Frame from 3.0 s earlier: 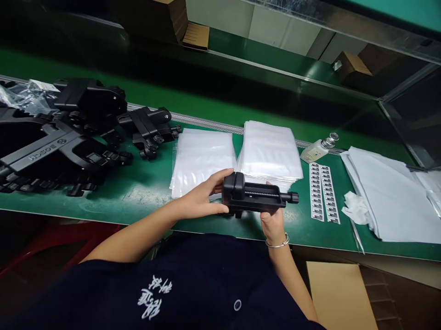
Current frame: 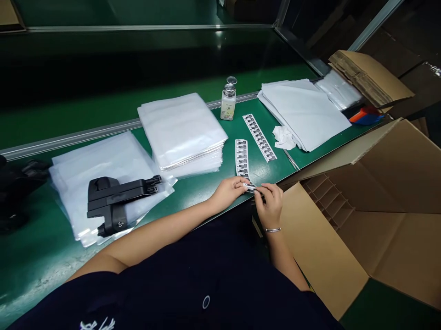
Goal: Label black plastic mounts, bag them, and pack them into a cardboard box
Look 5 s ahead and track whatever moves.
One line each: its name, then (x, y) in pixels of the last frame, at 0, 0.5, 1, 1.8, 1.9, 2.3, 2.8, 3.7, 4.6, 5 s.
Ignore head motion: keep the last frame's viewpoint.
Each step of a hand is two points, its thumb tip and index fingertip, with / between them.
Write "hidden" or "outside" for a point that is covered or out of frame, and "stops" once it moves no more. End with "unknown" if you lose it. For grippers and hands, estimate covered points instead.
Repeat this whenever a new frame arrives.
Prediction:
black plastic mount: (118, 198) (118, 198) (165, 197) (167, 198) (165, 198) (166, 198) (165, 200) (164, 201) (165, 200) (168, 198)
small barcode label: (251, 188) (253, 172) (143, 206) stops
left hand: (247, 187)/(249, 185) (152, 180)/(163, 169) (132, 205)/(141, 190) (131, 207)/(139, 191) unknown
right hand: (256, 192)/(255, 191) (253, 180)/(255, 172) (145, 194)/(152, 200) (147, 196)/(153, 200) (147, 196)/(153, 200) (147, 196)/(151, 201) (148, 194)/(154, 200) (146, 196)/(152, 201) (146, 196)/(152, 202) (163, 198)/(152, 186)

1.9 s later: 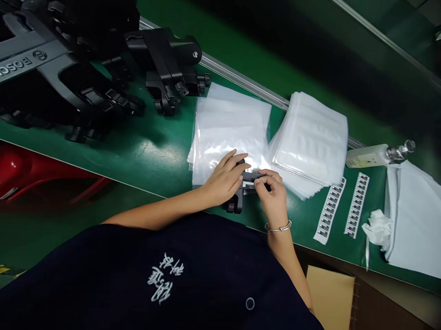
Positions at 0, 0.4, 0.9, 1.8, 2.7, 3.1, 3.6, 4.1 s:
right hand: (257, 181)/(256, 187) (257, 181)/(256, 187) (259, 180)/(258, 188) (257, 181)/(256, 188) (256, 181)/(255, 188) (265, 193)/(264, 175) (264, 192)/(264, 175) (266, 198)/(252, 190)

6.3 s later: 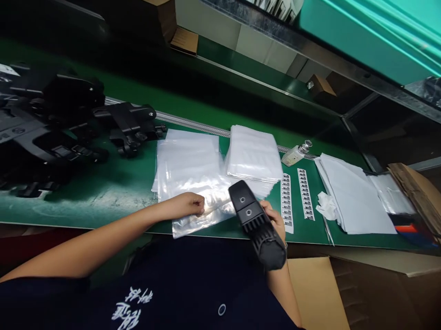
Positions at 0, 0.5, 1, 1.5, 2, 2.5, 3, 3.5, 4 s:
black plastic mount: (257, 225) (234, 219) (229, 214) (238, 216) (239, 216) (249, 223) (228, 205) (217, 198) (216, 217)
small barcode label: hidden (238, 220) (228, 215) (236, 218) (237, 217) (248, 226) (228, 205) hidden hidden
clear plastic bag: (198, 194) (199, 193) (196, 189) (191, 188) (198, 188) (198, 185) (196, 180) (227, 203) (231, 214)
left hand: (204, 211)/(199, 214) (205, 205)/(200, 207) (210, 204)/(208, 209) (208, 207)/(205, 209) (203, 185)/(199, 187) (211, 202)/(209, 206) (206, 212)/(203, 218) (269, 258)/(271, 255) (225, 219)/(233, 197)
right hand: (261, 222)/(245, 210) (250, 227)/(247, 211) (242, 228)/(247, 208) (248, 230)/(259, 206) (248, 229)/(262, 200) (262, 237)/(279, 208) (242, 215)/(255, 196) (232, 214)/(233, 202) (262, 219)/(267, 201)

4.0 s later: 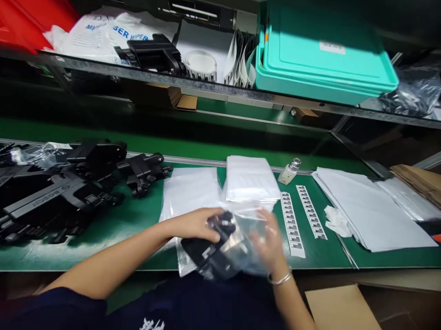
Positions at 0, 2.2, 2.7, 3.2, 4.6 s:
black plastic mount: (55, 192) (55, 192) (70, 187) (223, 222) (234, 226)
left hand: (222, 244)/(230, 222) (137, 195)/(142, 185) (74, 195)/(65, 186) (227, 231)/(233, 212) (226, 241)/(226, 209)

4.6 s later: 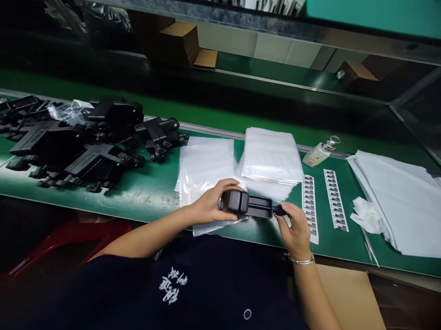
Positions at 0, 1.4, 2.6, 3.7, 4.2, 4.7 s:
black plastic mount: (248, 204) (241, 193) (244, 193) (253, 206) (252, 200) (231, 200)
left hand: (237, 217)/(241, 185) (226, 179)/(231, 176) (228, 188)/(230, 175) (251, 182)/(257, 177) (232, 206)/(239, 176) (227, 180)/(237, 191)
right hand: (279, 215)/(283, 206) (264, 201)/(263, 200) (269, 193)/(265, 195) (267, 198)/(254, 196) (276, 212)/(272, 193) (239, 208)/(251, 194)

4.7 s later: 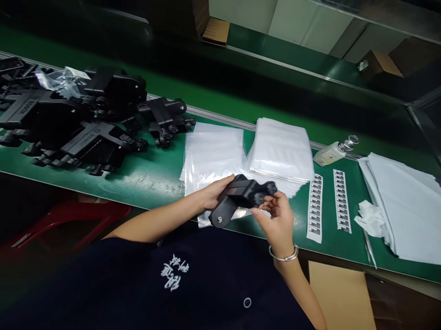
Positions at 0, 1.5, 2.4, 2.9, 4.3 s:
white strip of barcode labels: (315, 207) (310, 221) (306, 216) stops
small barcode label: hidden (312, 245) (329, 237) (255, 206) (244, 197)
left hand: (237, 174)/(246, 186) (313, 250)/(316, 234) (290, 245)/(302, 223) (231, 187)/(240, 182) (233, 200)/(243, 197)
right hand: (251, 206)/(264, 192) (320, 253)/(322, 246) (336, 251)/(332, 249) (266, 203)/(264, 208) (249, 194)/(249, 200)

